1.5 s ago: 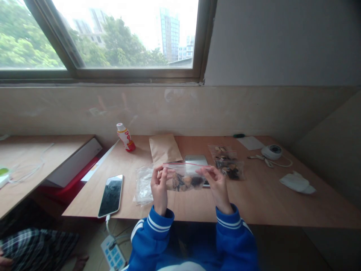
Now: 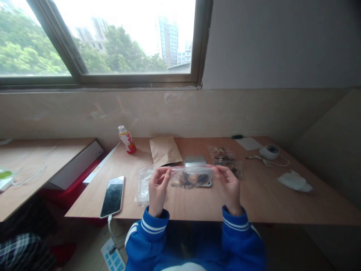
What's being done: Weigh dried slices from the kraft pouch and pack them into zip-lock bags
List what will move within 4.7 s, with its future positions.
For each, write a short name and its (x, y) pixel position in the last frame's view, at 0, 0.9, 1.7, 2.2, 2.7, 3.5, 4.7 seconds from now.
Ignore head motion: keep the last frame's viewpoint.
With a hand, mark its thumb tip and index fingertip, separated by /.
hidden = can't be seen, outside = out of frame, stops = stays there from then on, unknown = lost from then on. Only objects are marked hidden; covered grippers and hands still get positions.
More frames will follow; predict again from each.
filled zip-lock bag: (191, 178) (191, 175) (190, 170) (190, 173) (191, 176) (193, 185) (189, 184)
left hand: (171, 170)/(171, 171) (176, 168)/(176, 168) (178, 165)/(178, 163) (179, 164)/(180, 166) (182, 170)/(183, 169) (186, 176)/(185, 177) (185, 174)/(185, 175)
right hand: (214, 170)/(213, 169) (207, 167)/(205, 168) (200, 166)/(201, 164) (201, 166)/(200, 167) (200, 170)/(197, 167) (201, 174)/(200, 174) (193, 178)/(192, 176)

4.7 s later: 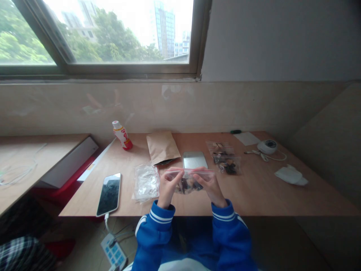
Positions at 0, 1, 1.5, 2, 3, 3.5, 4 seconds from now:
filled zip-lock bag: (188, 181) (186, 179) (193, 182) (221, 168) (223, 160) stops
left hand: (184, 171)/(184, 172) (184, 170)/(185, 172) (177, 166)/(186, 175) (170, 157)/(174, 155) (162, 152)/(164, 147) (168, 163)/(169, 157) (165, 158)/(167, 153)
right hand: (192, 175)/(191, 173) (188, 168)/(188, 171) (209, 167)/(197, 175) (236, 154)/(229, 156) (178, 162)/(170, 157) unknown

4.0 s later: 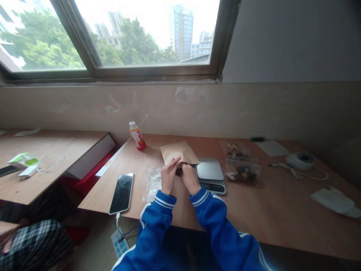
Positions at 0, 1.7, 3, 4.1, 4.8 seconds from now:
left hand: (178, 164)/(180, 158) (177, 161)/(178, 156) (176, 154)/(177, 150) (176, 166)/(178, 161) (176, 163)/(177, 158)
right hand: (180, 168)/(178, 167) (175, 166)/(170, 165) (220, 166)/(217, 164) unknown

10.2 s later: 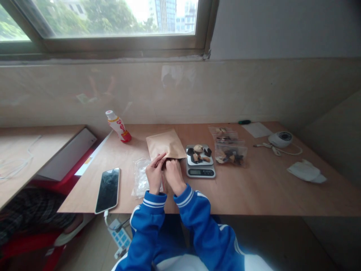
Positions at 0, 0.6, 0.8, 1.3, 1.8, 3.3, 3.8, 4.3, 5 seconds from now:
kraft paper pouch: (166, 146) (166, 144) (167, 145) (166, 145) (166, 145) (162, 140) stops
clear zip-lock bag with red seal: hidden hidden hidden hidden hidden hidden (152, 179) (162, 182) (168, 181)
tan dried strip: (205, 158) (205, 158) (205, 158) (205, 158) (205, 158) (232, 184) stops
left hand: (164, 158)/(165, 154) (164, 156)/(165, 151) (166, 157)/(166, 152) (166, 158)/(166, 153) (166, 158)/(167, 153) (158, 160)/(158, 154) (159, 176)/(159, 174) (167, 177)/(166, 174) (156, 172)/(158, 164)
right hand: (165, 165)/(162, 162) (200, 164)/(197, 163) (200, 162)/(198, 160) (197, 166)/(193, 161) (177, 173)/(168, 168) (235, 188)/(233, 183) (185, 190)/(179, 189) (174, 174)/(171, 174) (199, 163)/(196, 162)

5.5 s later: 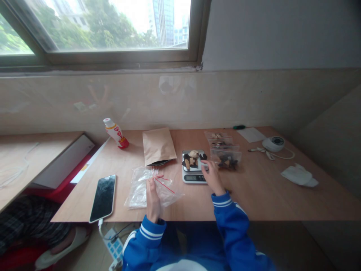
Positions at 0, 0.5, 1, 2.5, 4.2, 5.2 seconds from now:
clear zip-lock bag with red seal: (165, 190) (163, 180) (160, 176) (181, 173) (175, 174) (175, 183)
dark dried slice: (203, 157) (203, 157) (203, 157) hidden (192, 153) hidden
left hand: (151, 180)/(160, 176) (155, 177)/(155, 169) (152, 180)/(144, 169) (174, 173)/(167, 163) (169, 174)/(161, 163) (176, 175)/(176, 167)
right hand: (202, 165)/(200, 162) (205, 166)/(203, 162) (196, 164)/(201, 156) (186, 163)/(183, 156) (190, 156)/(192, 148) (186, 159)/(186, 154)

